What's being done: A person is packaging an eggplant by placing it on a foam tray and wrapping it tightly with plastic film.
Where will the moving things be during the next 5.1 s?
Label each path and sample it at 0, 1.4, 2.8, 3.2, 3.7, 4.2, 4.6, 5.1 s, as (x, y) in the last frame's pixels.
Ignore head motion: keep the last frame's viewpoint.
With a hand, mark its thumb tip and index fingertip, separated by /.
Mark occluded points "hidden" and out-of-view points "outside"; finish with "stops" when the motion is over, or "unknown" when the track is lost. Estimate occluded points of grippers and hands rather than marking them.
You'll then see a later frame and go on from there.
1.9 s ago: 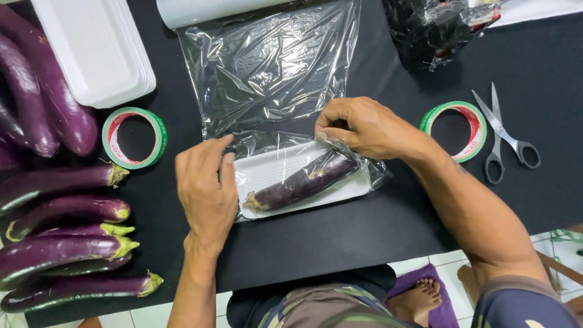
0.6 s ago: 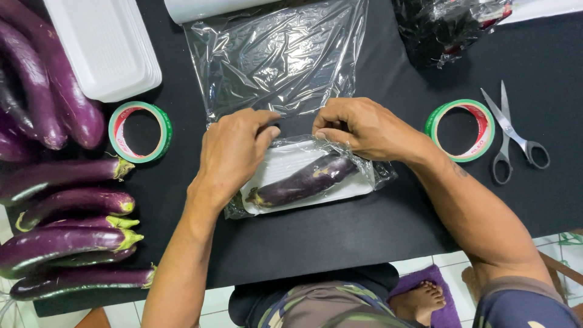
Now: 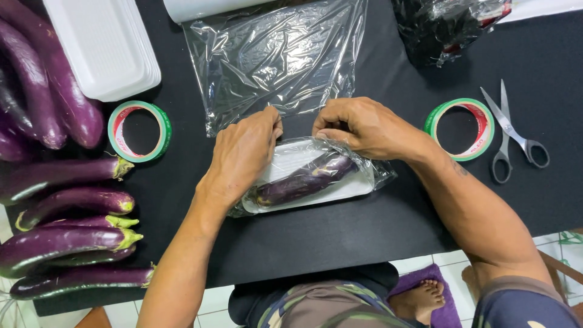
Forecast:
left hand: (274, 133)/(273, 137) (285, 131)/(279, 141) (222, 147)/(220, 136) (223, 146)/(221, 134) stops
right hand: (317, 131)/(321, 139) (332, 141)/(335, 143) (395, 128)/(400, 136) (403, 146)/(386, 133) (398, 155)/(385, 148) (383, 114)/(375, 115) (384, 114)/(379, 107) (375, 106)/(373, 102)

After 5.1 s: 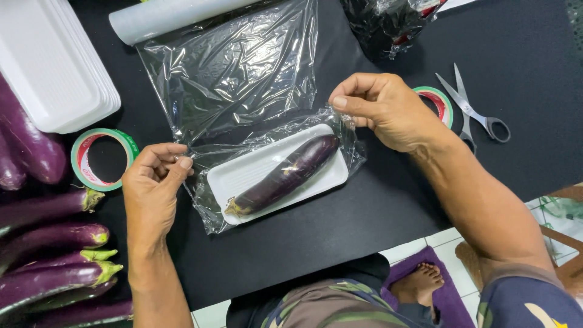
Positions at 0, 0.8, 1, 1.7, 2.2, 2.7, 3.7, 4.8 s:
left hand: (189, 158)/(184, 146) (188, 158)/(183, 149) (188, 156)/(182, 147) (188, 159)/(184, 150) (190, 159)/(184, 148) (191, 157)/(185, 147) (184, 150)/(186, 148) (183, 143)/(185, 143)
right hand: (333, 102)/(331, 99) (333, 81)/(327, 90) (319, 95)/(326, 106) (330, 72)/(327, 86) (335, 101)/(334, 107) (327, 97)/(327, 97) (325, 121)/(330, 124) (264, 144)/(272, 144)

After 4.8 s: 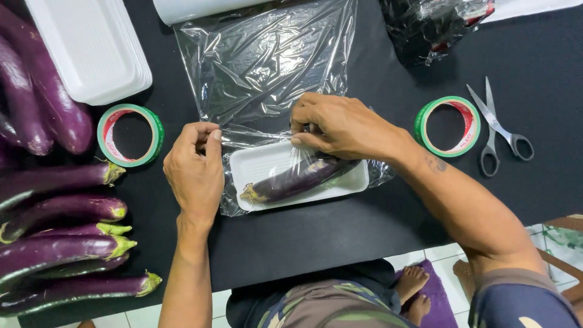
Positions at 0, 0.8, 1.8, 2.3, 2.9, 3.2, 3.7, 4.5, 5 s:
white foam tray: (299, 173) (299, 173) (299, 173) (299, 173) (302, 177) (303, 182) (308, 189) stops
purple eggplant with a tan scar: (302, 179) (302, 179) (302, 179) (302, 179) (305, 181) (307, 187) (313, 198) stops
cut sheet of clear plastic film: (299, 168) (297, 169) (299, 174) (300, 174) (301, 173) (303, 176) (309, 185) stops
left hand: (213, 129)/(215, 128) (205, 190)/(206, 198) (243, 213)/(235, 231) (237, 206)/(189, 176) (217, 186)/(191, 163) (233, 185)/(203, 156) (255, 167)/(252, 139) (278, 170)/(283, 160) (276, 154)/(277, 156)
right hand: (295, 137)/(302, 139) (295, 137)/(303, 135) (294, 142)/(304, 141) (298, 140)/(306, 142) (294, 141)/(306, 140) (293, 141)/(305, 145) (295, 157)/(307, 162) (295, 150)/(303, 158) (293, 145)/(301, 153)

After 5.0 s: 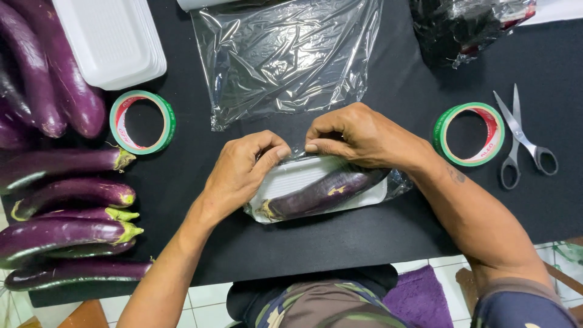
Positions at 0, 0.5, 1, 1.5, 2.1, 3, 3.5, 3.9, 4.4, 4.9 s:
white foam tray: (317, 187) (319, 185) (319, 186) (318, 187) (321, 180) (315, 182) (314, 186) (306, 203) (303, 205) (326, 201)
purple eggplant with a tan scar: (322, 194) (324, 191) (324, 191) (323, 194) (324, 188) (318, 193) (318, 198) (318, 216) (319, 218) (340, 211)
cut sheet of clear plastic film: (319, 184) (321, 179) (320, 178) (319, 180) (319, 173) (312, 174) (309, 179) (303, 198) (303, 204) (327, 202)
left hand: (288, 152)/(290, 153) (257, 143)/(262, 152) (252, 138)/(258, 149) (266, 144)/(268, 152) (265, 134)/(267, 144) (257, 142)/(260, 150) (256, 158)/(258, 162) (262, 182)/(264, 192) (267, 189)/(258, 204) (316, 209)/(314, 195)
right hand: (307, 144)/(314, 152) (310, 139)/(317, 147) (311, 136)/(319, 144) (312, 138)/(320, 145) (318, 131)/(323, 139) (317, 135)/(318, 141) (323, 148)/(323, 156) (317, 178)/(329, 182) (315, 189)/(335, 191) (322, 181)/(336, 178)

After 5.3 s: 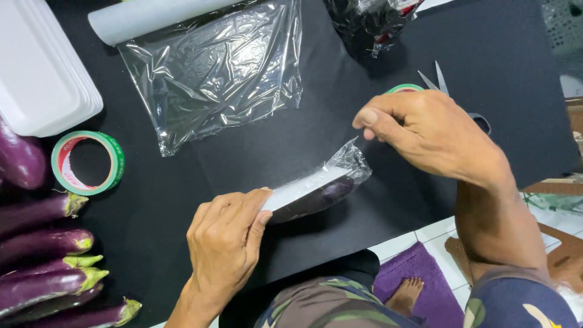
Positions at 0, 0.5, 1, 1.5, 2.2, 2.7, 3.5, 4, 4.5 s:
left hand: (264, 209)/(268, 195) (268, 213)/(270, 198) (268, 214)/(270, 198) (268, 212)/(270, 197) (269, 208)/(271, 194) (272, 211)/(274, 196) (272, 211)/(273, 195) (271, 208)/(271, 192) (274, 215)/(274, 198)
right hand: (358, 115)/(361, 139) (362, 175)/(362, 176) (345, 201)/(344, 194) (334, 192)/(334, 190) (334, 159)/(335, 164) (327, 149)/(332, 160) (318, 153)/(339, 163) (311, 160)/(327, 165) (306, 176)/(311, 176)

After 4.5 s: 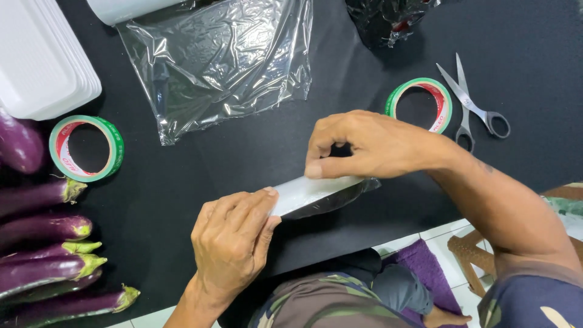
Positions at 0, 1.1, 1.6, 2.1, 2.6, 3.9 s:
white foam tray: (301, 195) (288, 195) (278, 177) (270, 173) (281, 172) (264, 206)
purple eggplant with a tan scar: (312, 208) (295, 208) (282, 186) (276, 174) (285, 167) (265, 201)
cut sheet of clear plastic film: (303, 194) (288, 195) (282, 179) (274, 173) (285, 170) (265, 200)
left hand: (274, 213)/(275, 195) (270, 208)/(272, 190) (215, 172)/(235, 175) (195, 188)/(206, 183) (286, 204)/(256, 145) (251, 132)/(264, 127)
right hand: (309, 174)/(315, 174) (316, 196)/(288, 183) (338, 130)/(310, 145) (348, 129)/(348, 136) (344, 114)/(339, 131) (290, 126)/(285, 123)

